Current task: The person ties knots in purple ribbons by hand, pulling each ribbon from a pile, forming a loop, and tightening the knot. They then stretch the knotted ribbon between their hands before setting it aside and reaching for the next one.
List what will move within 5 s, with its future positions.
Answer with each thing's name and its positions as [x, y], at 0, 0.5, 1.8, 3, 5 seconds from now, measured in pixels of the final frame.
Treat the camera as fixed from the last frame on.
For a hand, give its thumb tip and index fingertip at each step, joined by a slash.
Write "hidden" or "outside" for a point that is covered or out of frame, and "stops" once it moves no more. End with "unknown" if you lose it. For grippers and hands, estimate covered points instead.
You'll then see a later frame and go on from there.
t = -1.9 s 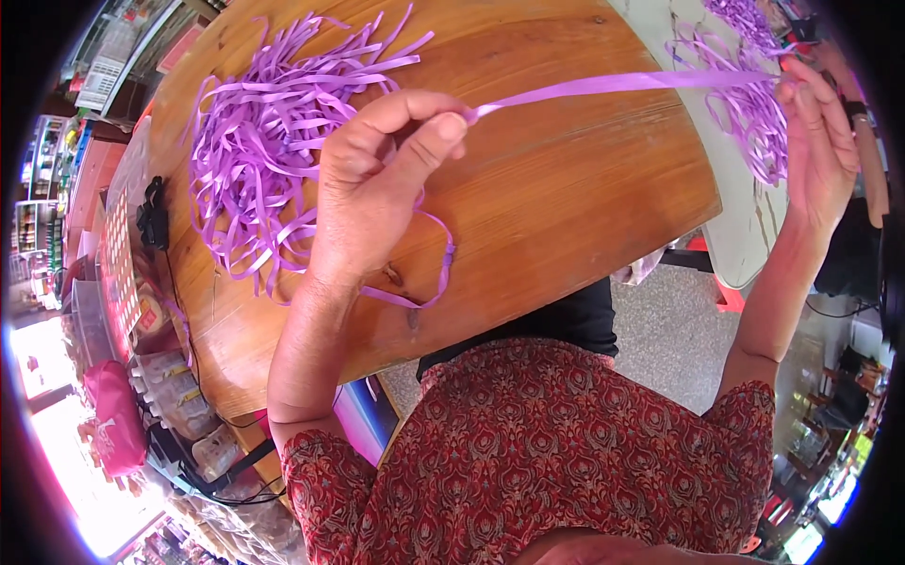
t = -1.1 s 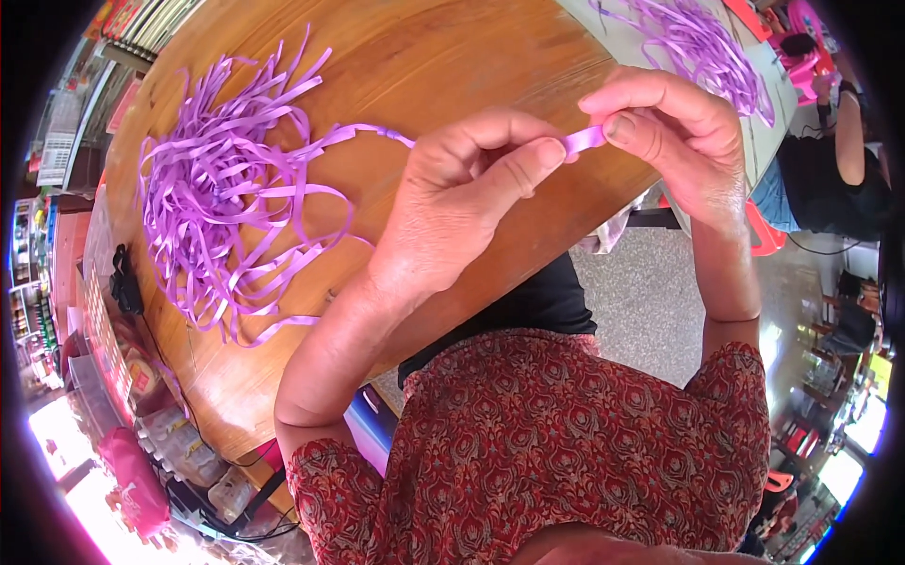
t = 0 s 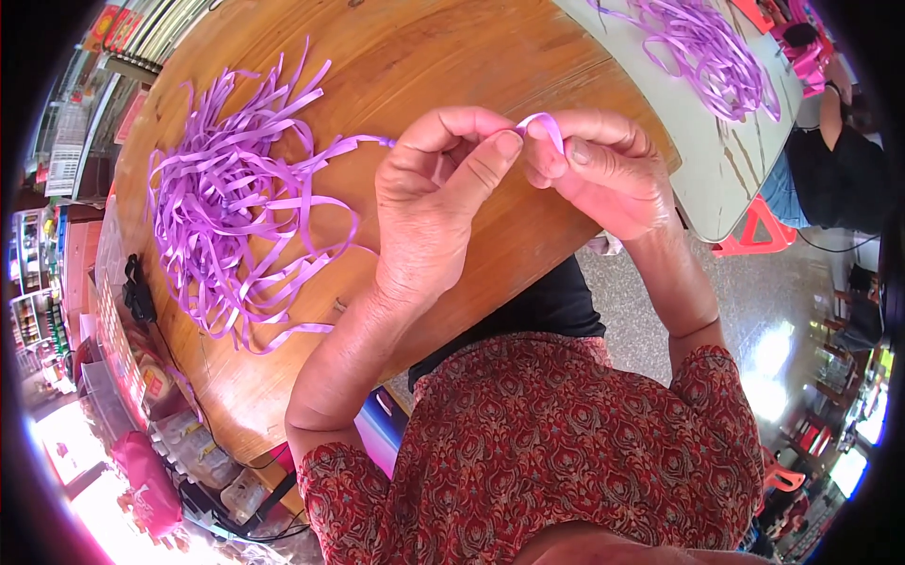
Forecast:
purple ribbon with plastic clasp: [539, 120] [514, 127] [489, 139] [475, 113] [478, 122]
left hand: [506, 146]/[504, 123] [519, 158]/[516, 130] [486, 154]/[483, 145] [472, 130]/[478, 116] [469, 138]/[470, 118]
right hand: [579, 152]/[534, 130] [539, 146]/[522, 127] [529, 169]/[495, 145] [512, 133]/[497, 111] [503, 115]/[495, 128]

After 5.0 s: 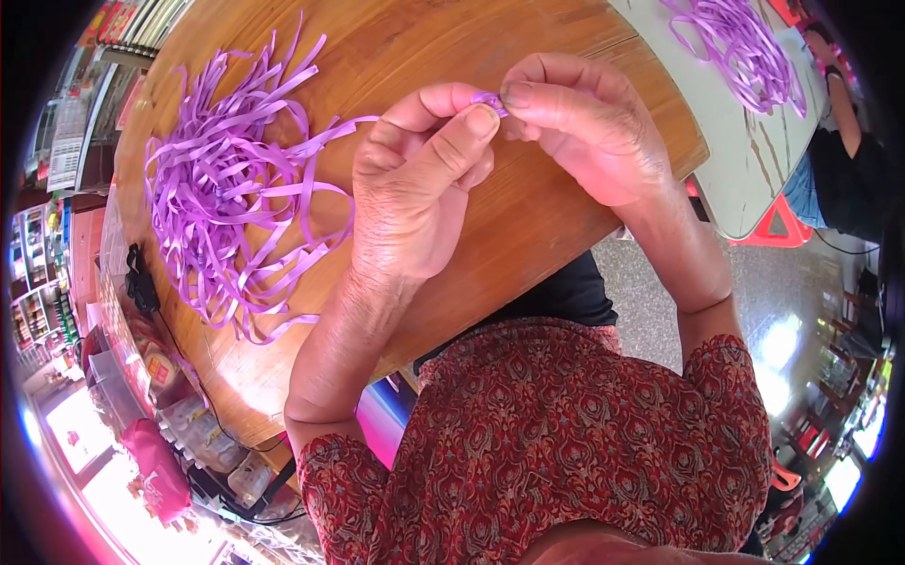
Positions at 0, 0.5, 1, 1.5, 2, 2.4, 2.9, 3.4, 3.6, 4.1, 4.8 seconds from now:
purple ribbon with plastic clasp: [489, 102] [491, 104] [490, 109] [495, 107] [509, 107] [512, 101] [441, 148] [528, 123] [502, 132] [401, 105] [446, 117]
left hand: [479, 120]/[480, 97] [466, 112]/[479, 97] [463, 111]/[480, 101] [480, 118]/[487, 105] [499, 123]/[495, 102] [484, 108]/[491, 102] [507, 122]/[509, 125] [527, 143]/[527, 122] [423, 88]/[420, 46] [340, 135]/[332, 119] [433, 130]/[438, 108]
right hand: [519, 93]/[509, 108] [515, 107]/[506, 88] [509, 114]/[501, 85] [528, 104]/[522, 98] [532, 102]/[530, 91] [540, 97]/[522, 63] [538, 129]/[536, 102] [598, 90]/[590, 76] [651, 46]/[640, 29] [458, 90]/[439, 61] [466, 126]/[442, 110]

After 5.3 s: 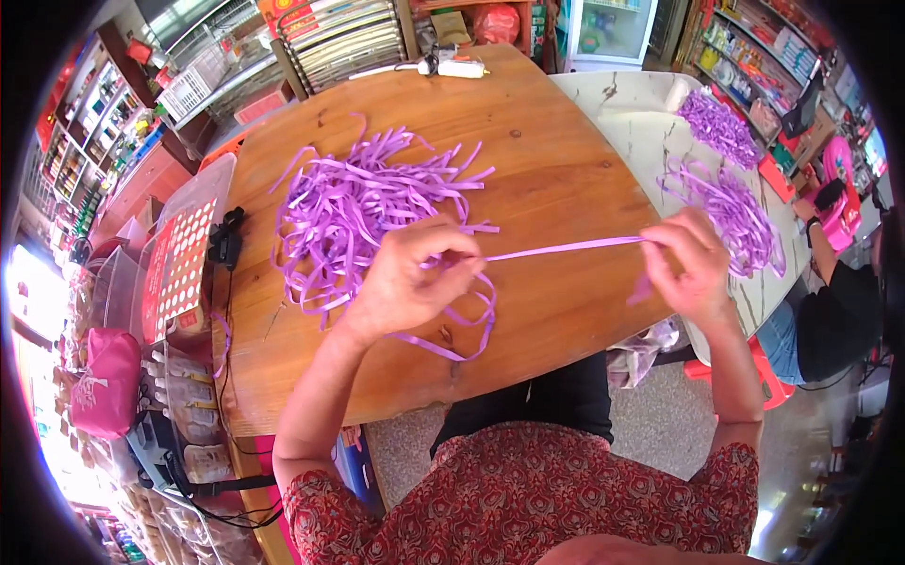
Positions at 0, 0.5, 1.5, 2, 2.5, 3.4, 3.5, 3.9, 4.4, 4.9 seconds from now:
purple ribbon with plastic clasp: [559, 249] [553, 236] [522, 221] [515, 243] [558, 285] [541, 282] [544, 284] [553, 326] [551, 311] [550, 306]
left hand: [476, 268]/[472, 263] [364, 274]/[363, 268] [277, 254]/[285, 253] [284, 219]/[305, 213] [462, 255]/[461, 218] [514, 257]/[521, 250] [518, 259]/[522, 251] [536, 266]/[546, 273] [529, 279]/[538, 267] [534, 280]/[536, 271]
right hand: [657, 241]/[657, 234] [752, 218]/[750, 213] [761, 230]/[756, 222] [750, 240]/[748, 226] [656, 235]/[656, 208] [564, 275]/[562, 253] [561, 276]/[560, 251] [553, 280]/[555, 255] [544, 292]/[541, 262] [545, 283]/[550, 267]

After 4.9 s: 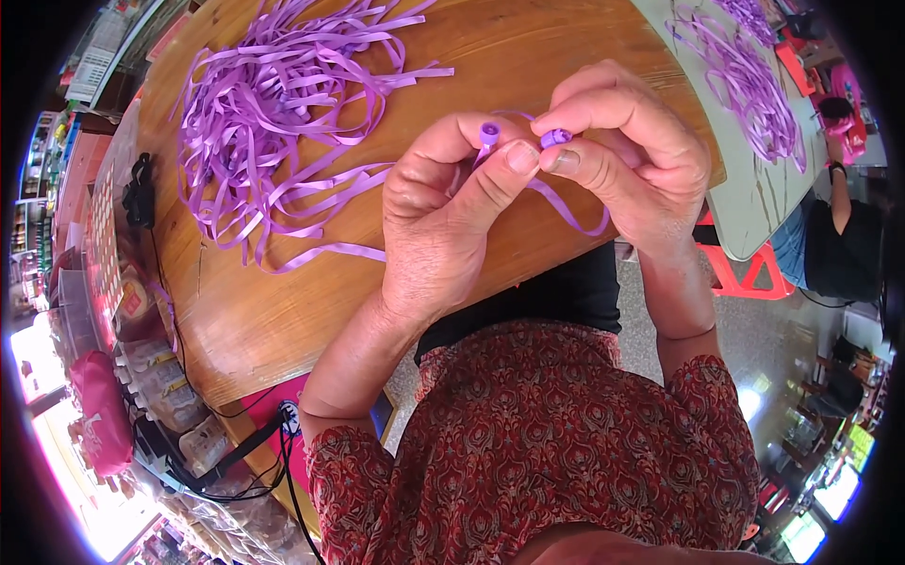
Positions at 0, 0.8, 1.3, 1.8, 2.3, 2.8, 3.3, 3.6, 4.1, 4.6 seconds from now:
purple ribbon with plastic clasp: [552, 198] [509, 162] [516, 147] [552, 145] [545, 147] [544, 140] [545, 147] [548, 155] [558, 174] [569, 205]
left hand: [519, 152]/[522, 135] [439, 123]/[474, 90] [465, 126]/[485, 97] [533, 163]/[535, 127] [530, 164]/[530, 143] [526, 159]/[522, 134] [530, 168]/[531, 139] [533, 173]/[536, 147] [541, 193]/[544, 168] [559, 224]/[554, 202]
right hand: [539, 156]/[547, 128] [555, 141]/[536, 96] [526, 175]/[517, 124] [562, 157]/[578, 101] [556, 164]/[553, 125] [569, 152]/[568, 113] [568, 160]/[566, 133] [570, 162]/[567, 139] [578, 174]/[578, 154] [578, 222]/[587, 191]

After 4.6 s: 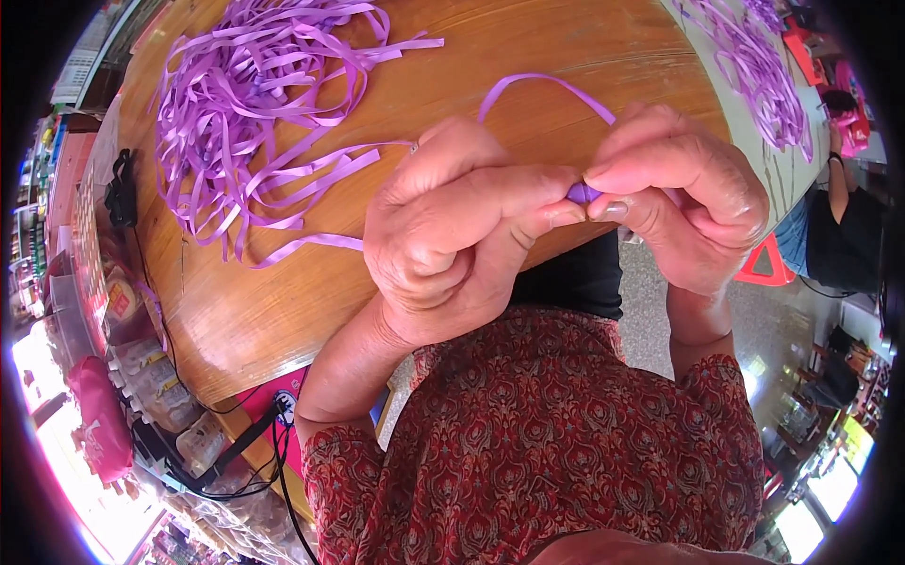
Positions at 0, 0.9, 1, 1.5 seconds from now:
purple ribbon with plastic clasp: [581, 192] [560, 147] stops
left hand: [567, 213]/[563, 188] [541, 170]/[537, 142] stops
right hand: [590, 212]/[603, 177] [576, 178]/[574, 100] [575, 179]/[573, 104] [579, 170]/[581, 106]

